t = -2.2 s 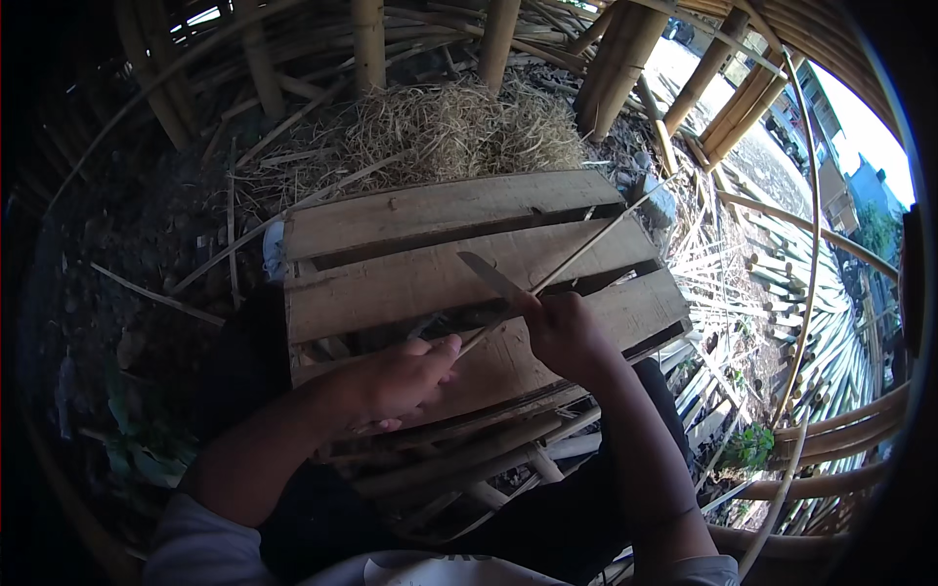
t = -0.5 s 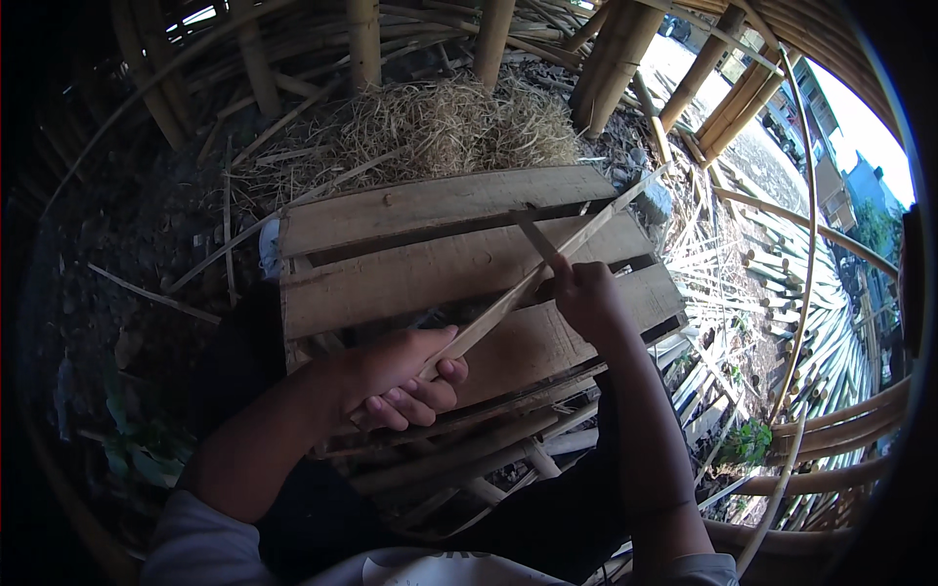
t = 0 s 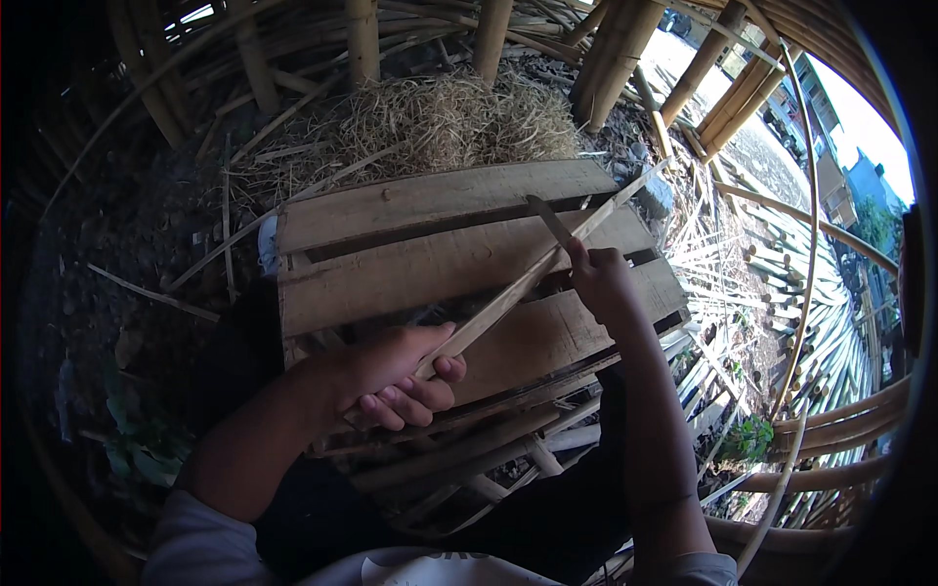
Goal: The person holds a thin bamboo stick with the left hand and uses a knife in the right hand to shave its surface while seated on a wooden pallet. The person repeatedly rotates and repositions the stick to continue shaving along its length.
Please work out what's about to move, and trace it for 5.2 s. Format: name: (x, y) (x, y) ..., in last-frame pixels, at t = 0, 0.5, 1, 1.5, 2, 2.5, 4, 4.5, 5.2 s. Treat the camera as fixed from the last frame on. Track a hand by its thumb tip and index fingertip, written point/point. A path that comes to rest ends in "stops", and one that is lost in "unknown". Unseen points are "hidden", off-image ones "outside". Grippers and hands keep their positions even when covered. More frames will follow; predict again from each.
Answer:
thin bamboo stick: (525, 280) (531, 276) (534, 278) (530, 278) (537, 272) (549, 264) (550, 260) (544, 253) (534, 258)
knife with pink handle: (564, 237) (532, 259) (507, 274) (545, 248) (535, 249) (560, 229) (558, 245) (545, 245) (569, 229)
left hand: (454, 327)/(439, 368) (453, 326)/(439, 369) (456, 325)/(442, 370) (458, 322)/(446, 367) (461, 321)/(457, 374) (472, 357)/(463, 379) (459, 348)/(426, 342) (459, 320)/(447, 357) (454, 331)/(441, 366)
right hand: (563, 249)/(570, 288) (549, 255)/(556, 290) (527, 274)/(537, 307) (539, 263)/(547, 302) (521, 262)/(527, 304) (549, 239)/(552, 281) (548, 260)/(553, 291) (552, 255)/(560, 292) (571, 243)/(574, 287)

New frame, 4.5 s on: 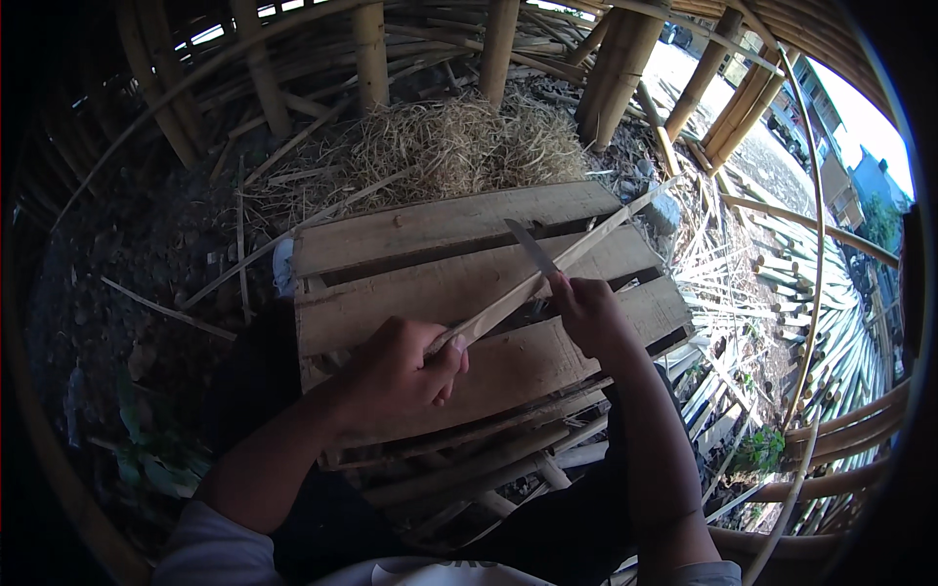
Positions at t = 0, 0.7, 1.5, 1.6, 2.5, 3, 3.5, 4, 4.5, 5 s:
knife with pink handle: (548, 267) (571, 250) (523, 275) (569, 252) (557, 256) (542, 272) (529, 281) (523, 284) (543, 265) (548, 259)
right hand: (555, 276)/(564, 312) (573, 264)/(577, 306) (540, 282)/(548, 311) (564, 268)/(568, 305) (550, 273)/(556, 303) (554, 280)/(560, 309) (542, 287)/(548, 316) (535, 290)/(542, 322) (542, 285)/(548, 314) (542, 281)/(549, 313)

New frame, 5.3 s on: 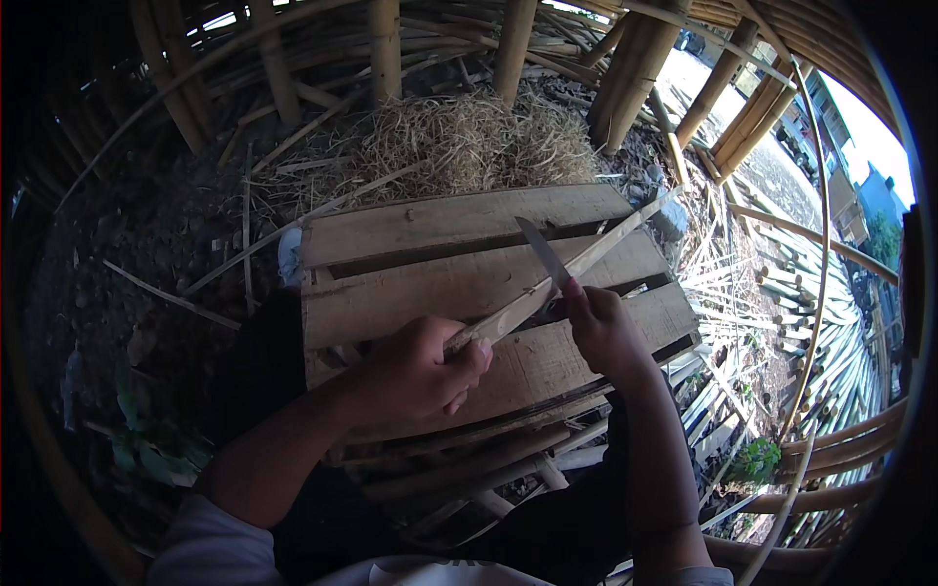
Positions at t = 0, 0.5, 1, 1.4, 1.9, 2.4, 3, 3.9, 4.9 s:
thin bamboo stick: (558, 278) (556, 279) (553, 276) (562, 278) (570, 277) (564, 278) (555, 275) (585, 287) (585, 291)
knife with pink handle: (560, 272) (571, 263) (554, 271) (525, 290) (517, 293) (551, 288) (629, 275) (659, 312) (653, 309)
left hand: (492, 347)/(473, 379) (490, 348)/(476, 379) (486, 344)/(471, 377) (493, 342)/(478, 373) (496, 347)/(479, 378) (489, 346)/(477, 377) (474, 347)/(473, 359) (505, 361)/(486, 401) (504, 379)/(500, 401)
right hand: (556, 294)/(558, 329) (566, 283)/(567, 318) (562, 286)/(559, 326) (545, 300)/(544, 338) (534, 310)/(539, 344) (557, 304)/(562, 340) (630, 274)/(617, 328) (639, 288)/(634, 361) (619, 374)/(627, 364)

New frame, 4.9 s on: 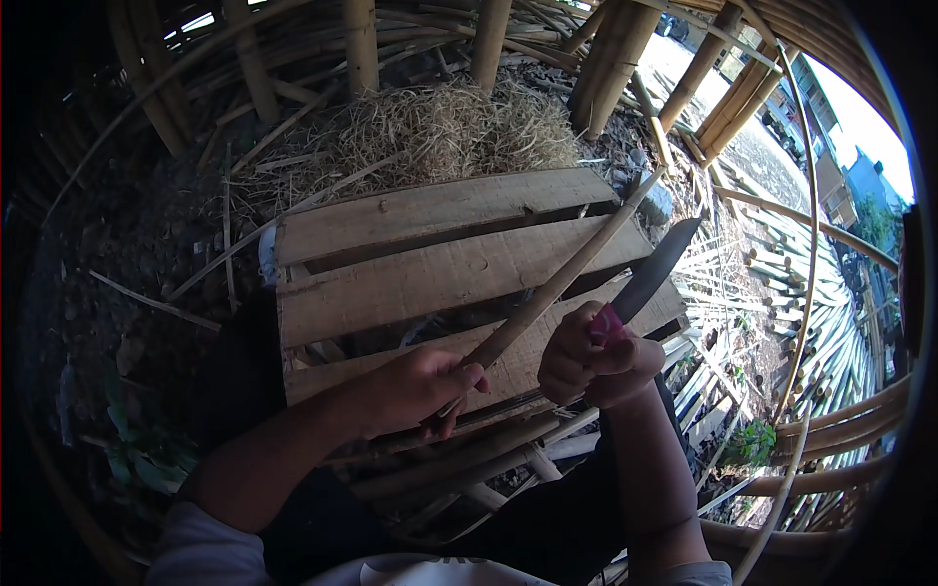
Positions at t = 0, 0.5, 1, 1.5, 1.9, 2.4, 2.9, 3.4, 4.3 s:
thin bamboo stick: (563, 277) (551, 275) (539, 274) (540, 279) (540, 280) (547, 279) (537, 274) (534, 277) (523, 276)
knife with pink handle: (635, 294) (575, 331) (563, 309) (577, 251) (576, 250) (597, 241) (589, 242) (594, 241) (554, 246)
left hand: (482, 371)/(479, 394) (460, 350)/(470, 363) (452, 324)/(454, 361) (463, 334)/(461, 373) (458, 329)/(458, 367) (454, 334)/(458, 370) (448, 328)/(448, 364) (444, 333)/(439, 373) (431, 332)/(425, 368)
right hand: (599, 364)/(609, 353) (599, 333)/(592, 332) (589, 308)/(591, 307) (587, 256)/(595, 284) (582, 256)/(588, 283) (593, 247)/(594, 284) (592, 249)/(599, 291) (603, 241)/(607, 283) (563, 246)/(574, 290)

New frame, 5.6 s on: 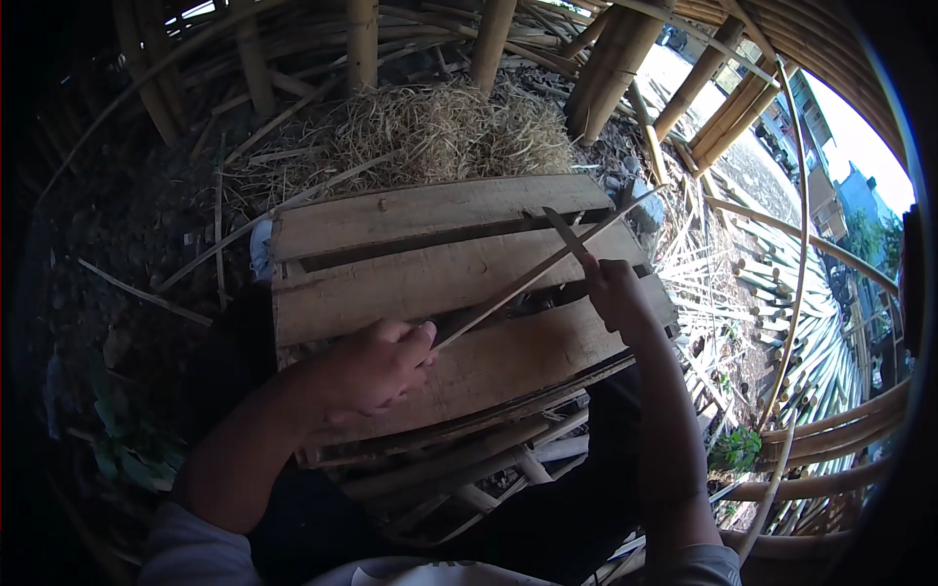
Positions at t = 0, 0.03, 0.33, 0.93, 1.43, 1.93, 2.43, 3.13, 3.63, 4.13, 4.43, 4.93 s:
knife with pink handle: (579, 251) (578, 250) (587, 241) (579, 238) (592, 238) (573, 241) (558, 245) (525, 265) (512, 272) (548, 257) (558, 253) (528, 268)
right hand: (585, 252)/(590, 292) (584, 252)/(589, 292) (579, 248)/(584, 285) (578, 250)/(581, 280) (588, 243)/(587, 286) (583, 243)/(584, 288) (564, 251)/(568, 288) (540, 266)/(548, 297) (533, 273)/(539, 306) (541, 268)/(547, 300) (553, 266)/(560, 296) (539, 277)/(543, 307)

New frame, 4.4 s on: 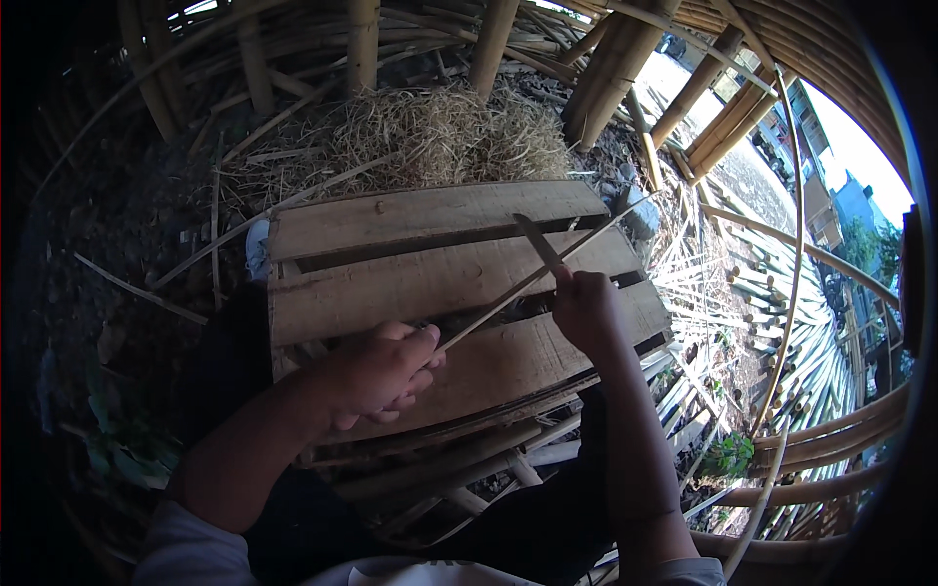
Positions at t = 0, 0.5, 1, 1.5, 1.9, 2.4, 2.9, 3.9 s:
knife with pink handle: (553, 259) (523, 274) (505, 282) (534, 263) (485, 298) (485, 296) (538, 261) (513, 277)
right hand: (548, 272)/(554, 302) (534, 282)/(537, 313) (520, 297)/(523, 327) (526, 279)/(531, 317) (504, 305)/(510, 337) (495, 317)/(496, 342) (536, 280)/(538, 313) (528, 287)/(529, 316)

